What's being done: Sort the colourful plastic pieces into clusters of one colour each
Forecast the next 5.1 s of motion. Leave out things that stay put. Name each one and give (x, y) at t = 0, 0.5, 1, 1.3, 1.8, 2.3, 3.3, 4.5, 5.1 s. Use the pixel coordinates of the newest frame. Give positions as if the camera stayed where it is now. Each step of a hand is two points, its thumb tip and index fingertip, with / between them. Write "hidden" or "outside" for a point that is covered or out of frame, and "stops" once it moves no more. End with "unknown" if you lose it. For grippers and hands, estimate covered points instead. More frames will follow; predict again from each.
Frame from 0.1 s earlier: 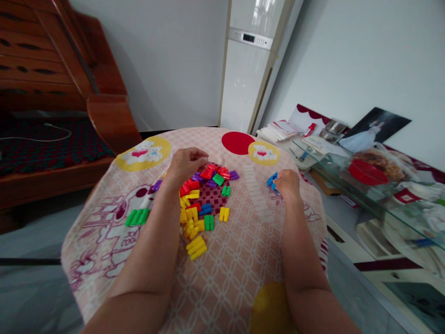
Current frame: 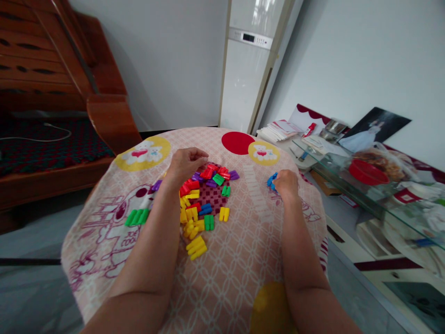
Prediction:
left hand: (208, 161)/(207, 158) (209, 161)/(207, 158) (212, 163)/(211, 160) (213, 164)/(212, 161) (215, 164)/(213, 162) (212, 163)/(210, 161) (210, 162)/(209, 160) (209, 162)/(208, 159) (161, 136)/(162, 135)
right hand: (277, 182)/(275, 182) (292, 169)/(288, 173) (287, 170)/(281, 173) (289, 170)/(283, 175) (289, 169)/(282, 171) (258, 187)/(259, 186) (282, 177)/(279, 176) (275, 184)/(276, 185) (215, 200)/(214, 201)

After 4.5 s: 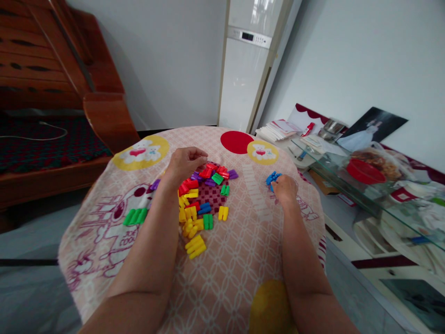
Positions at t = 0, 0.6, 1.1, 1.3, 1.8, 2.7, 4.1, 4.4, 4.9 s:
blue plastic piece: (204, 209) (204, 209) (217, 200) (225, 189) (229, 185) (286, 185) hidden hidden hidden
red plastic piece: hidden hidden hidden hidden hidden hidden (114, 129) (152, 141) (73, 121)
left hand: (207, 161)/(207, 159) (159, 135)/(160, 134) (168, 136)/(169, 135) (208, 155)/(207, 155) (225, 171)/(226, 170) (209, 163)/(208, 162) (106, 122)/(107, 118) (149, 137)/(153, 134) (53, 113)/(66, 109)
right hand: (273, 183)/(275, 184) (214, 200)/(213, 200) (213, 206)/(213, 205) (223, 191)/(224, 190) (229, 187)/(229, 185) (292, 181)/(291, 180) (242, 186)/(242, 191) stops

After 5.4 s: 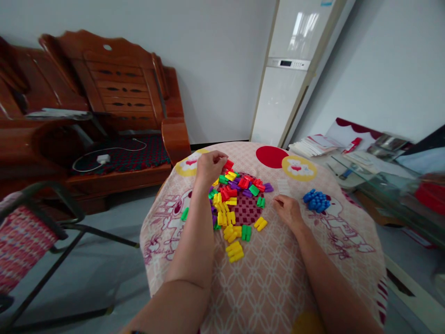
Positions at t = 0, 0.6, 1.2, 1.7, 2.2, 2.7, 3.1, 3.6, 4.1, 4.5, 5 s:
red plastic piece: (228, 165) (241, 176) hidden hidden hidden hidden hidden hidden hidden hidden hidden
red plastic piece: hidden hidden hidden hidden (258, 189) (264, 187) (269, 188) (282, 186) stops
green plastic piece: (261, 201) (261, 201) (261, 201) (262, 214) (266, 215) stops
left hand: (227, 160)/(228, 160) (239, 176)/(243, 175) (245, 179)/(249, 174) (255, 192)/(262, 186) (257, 195)/(258, 186) (263, 186)/(262, 185) (267, 189)/(267, 188) (249, 177)/(252, 172) (242, 179)/(243, 178) (254, 189)/(253, 180) (242, 179)/(244, 177)
right hand: (275, 201)/(273, 206) (271, 195)/(266, 185) (267, 190)/(267, 183) (255, 205)/(250, 204) (266, 196)/(263, 200) (272, 191)/(268, 186) (270, 192)/(267, 196) (281, 190)/(280, 193) (286, 191)/(285, 192) stops

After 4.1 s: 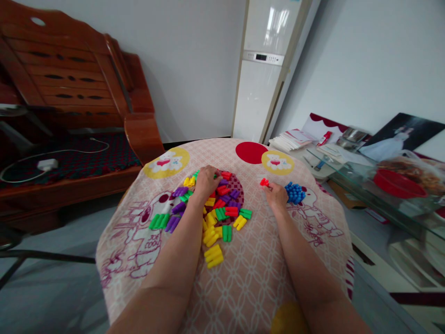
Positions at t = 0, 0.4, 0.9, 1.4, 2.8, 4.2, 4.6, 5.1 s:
red plastic piece: (226, 174) (227, 174) (218, 174) (221, 176) (271, 181) hidden hidden hidden
red plastic piece: hidden hidden (225, 190) (225, 190) (225, 190) (245, 186) (262, 183) (260, 183)
left hand: (220, 178)/(221, 176) (233, 187)/(233, 177) (221, 177)/(222, 176) (221, 178)/(222, 174) (222, 187)/(225, 184) (239, 186)/(242, 184) (229, 178)/(231, 175) (208, 177)/(209, 166)
right hand: (265, 187)/(265, 188) (265, 187)/(265, 187) (265, 188)/(265, 187) (265, 188)/(266, 187) (273, 183)/(273, 184) (247, 189)/(250, 199) (260, 186)/(261, 190) (260, 186)/(262, 191)

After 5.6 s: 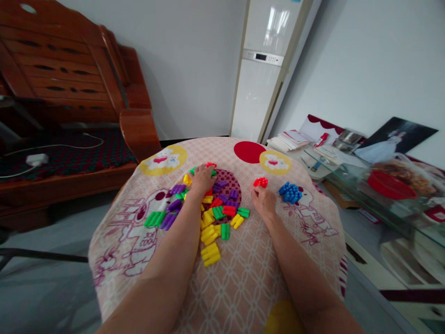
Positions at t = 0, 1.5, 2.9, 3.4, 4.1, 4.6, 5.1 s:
red plastic piece: (211, 165) (243, 175) (266, 185) hidden hidden hidden hidden
red plastic piece: hidden hidden hidden (208, 192) (228, 191) (245, 197) (267, 187)
left hand: (214, 176)/(214, 166) (241, 178)/(245, 176) (216, 173)/(218, 169) (202, 191)/(208, 189) (228, 189)/(231, 187) (244, 191)/(247, 189) (201, 178)/(203, 175)
right hand: (253, 190)/(253, 194) (254, 186)/(252, 193) (273, 182)/(269, 188) (262, 185)/(263, 194) (246, 191)/(243, 193) (249, 196)/(249, 197) (265, 190)/(265, 190)

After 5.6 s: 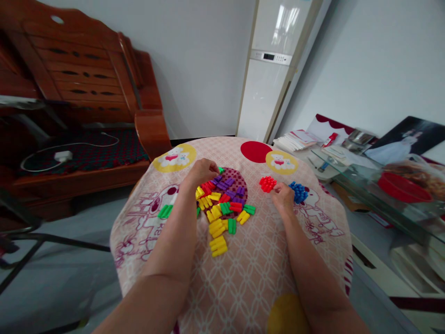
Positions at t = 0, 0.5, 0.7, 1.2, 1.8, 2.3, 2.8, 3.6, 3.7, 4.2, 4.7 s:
red plastic piece: (225, 199) (229, 196) (239, 182) (250, 185) (276, 193) (276, 197) (276, 190) hidden hidden hidden hidden
red plastic piece: hidden hidden hidden hidden hidden (208, 188) (206, 190) (251, 191) (252, 191) (262, 183) (262, 185)
left hand: (214, 176)/(218, 176) (229, 198)/(227, 196) (239, 187)/(239, 185) (250, 190)/(251, 192) (226, 176)/(229, 176) (214, 173)/(216, 171) (206, 185)/(206, 183) (249, 192)/(253, 189) (249, 192)/(255, 188) (237, 182)/(242, 178) (205, 191)/(209, 190)
right hand: (272, 189)/(273, 190) (272, 188)/(270, 189) (260, 189)/(258, 191) (251, 192)/(253, 194) (276, 189)/(279, 194) (276, 184)/(273, 192) (279, 183)/(275, 193) (255, 190)/(253, 189) (254, 191)/(253, 191) (261, 184)/(261, 187) (260, 185)/(262, 187)

